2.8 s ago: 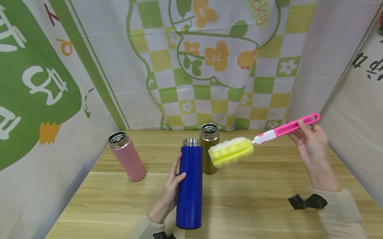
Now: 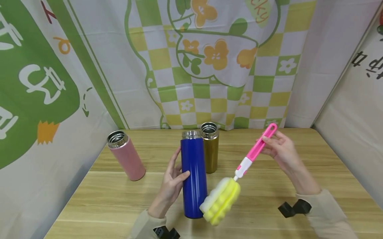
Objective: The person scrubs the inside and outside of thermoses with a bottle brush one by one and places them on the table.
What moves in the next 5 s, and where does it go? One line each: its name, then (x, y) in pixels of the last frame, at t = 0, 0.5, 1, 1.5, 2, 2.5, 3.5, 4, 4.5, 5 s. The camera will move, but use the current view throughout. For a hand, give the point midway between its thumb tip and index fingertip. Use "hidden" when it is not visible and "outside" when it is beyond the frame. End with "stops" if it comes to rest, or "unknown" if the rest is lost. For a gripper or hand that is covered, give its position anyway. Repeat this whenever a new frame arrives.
blue thermos: (194, 175) (195, 181) (194, 184) (194, 182) (190, 174) (180, 157) (175, 144) (173, 145) (175, 145) (177, 142)
bottle brush with pink handle and yellow sponge: (242, 169) (246, 154) (253, 140) (257, 129) (263, 131) (264, 137) (257, 147) (258, 143) (256, 140) (244, 148)
left hand: (179, 158) (183, 163) (183, 165) (181, 164) (176, 159) (164, 146) (159, 137) stops
right hand: (256, 135) (264, 125) (275, 113) (285, 109) (292, 113) (293, 119) (283, 124) (284, 122) (281, 122) (266, 127)

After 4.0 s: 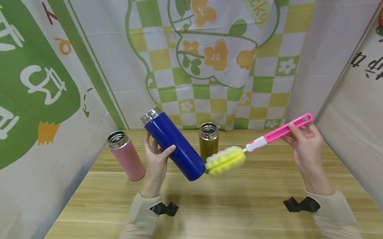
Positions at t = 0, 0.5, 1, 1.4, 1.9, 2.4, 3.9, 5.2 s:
blue thermos: (174, 145) (175, 145) (177, 142) (175, 143) (172, 145) (169, 146) (167, 146) (165, 151)
bottle brush with pink handle and yellow sponge: (258, 143) (256, 141) (244, 148) (241, 152) (250, 149) (264, 150) (281, 158) (280, 159)
left hand: (158, 137) (158, 138) (160, 136) (159, 136) (157, 139) (157, 142) (161, 142) (157, 148)
right hand: (284, 122) (280, 123) (266, 127) (263, 129) (274, 128) (290, 131) (305, 138) (304, 137)

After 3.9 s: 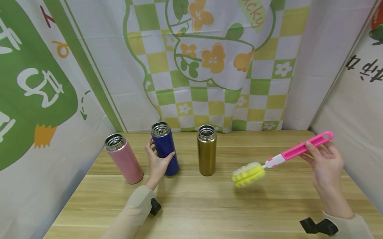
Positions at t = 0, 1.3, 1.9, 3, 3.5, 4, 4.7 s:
gold thermos: (207, 151) (207, 151) (207, 151) (207, 151) (207, 151) (209, 160) (210, 174)
bottle brush with pink handle and yellow sponge: (278, 159) (278, 160) (275, 155) (269, 154) (271, 153) (278, 144) (283, 131)
left hand: (159, 144) (155, 150) (170, 156) (198, 145) (200, 146) (202, 154) (204, 169)
right hand: (302, 139) (301, 139) (299, 134) (291, 131) (293, 130) (305, 122) (312, 108)

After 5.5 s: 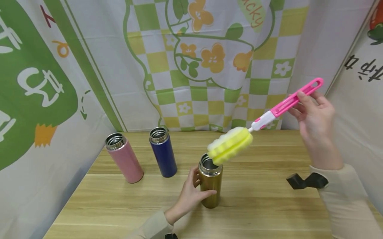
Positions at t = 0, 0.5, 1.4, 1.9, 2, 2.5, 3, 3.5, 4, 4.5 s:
bottle brush with pink handle and yellow sponge: (264, 119) (252, 116) (225, 119) (216, 125) (216, 126) (213, 135) (210, 144) (211, 150) (212, 162) (212, 163)
right hand: (292, 92) (276, 80) (230, 71) (213, 83) (213, 85) (207, 98) (201, 110) (203, 120) (206, 139) (207, 139)

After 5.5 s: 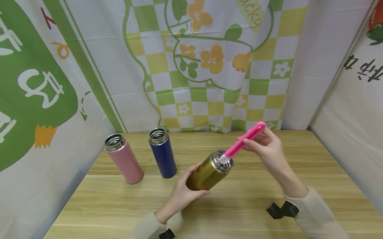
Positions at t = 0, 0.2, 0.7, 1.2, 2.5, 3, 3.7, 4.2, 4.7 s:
gold thermos: (209, 172) (208, 172) (209, 175) (204, 178) (201, 180) (200, 179) (204, 177) (202, 177) (201, 177)
bottle brush with pink handle and yellow sponge: (225, 158) (227, 158) (231, 163) (238, 161) (247, 158) (239, 159) (225, 166) (229, 163) (238, 159)
left hand: (200, 177) (199, 176) (198, 179) (194, 180) (191, 183) (190, 182) (193, 181) (191, 181) (190, 181)
right hand: (239, 136) (244, 139) (251, 145) (265, 141) (277, 137) (266, 140) (241, 152) (254, 144) (265, 139)

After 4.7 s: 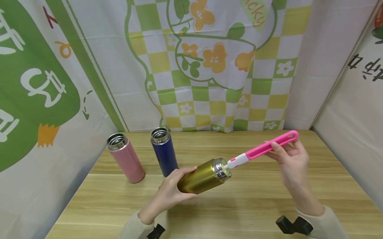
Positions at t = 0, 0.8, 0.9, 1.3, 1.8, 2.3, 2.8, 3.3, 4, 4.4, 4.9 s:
gold thermos: (203, 177) (202, 179) (202, 180) (203, 180) (208, 179) (208, 178) (205, 179) (201, 181) (199, 182) (197, 184) (186, 183)
bottle brush with pink handle and yellow sponge: (241, 159) (250, 158) (250, 158) (247, 159) (230, 166) (228, 168) (233, 165) (242, 163) (252, 160) (259, 158) hidden
left hand: (192, 181) (192, 183) (192, 183) (193, 183) (196, 182) (197, 182) (195, 182) (191, 184) (190, 185) (188, 186) (179, 186)
right hand: (268, 140) (280, 138) (279, 138) (277, 139) (254, 150) (247, 156) (259, 147) (271, 143) (283, 140) (291, 139) unknown

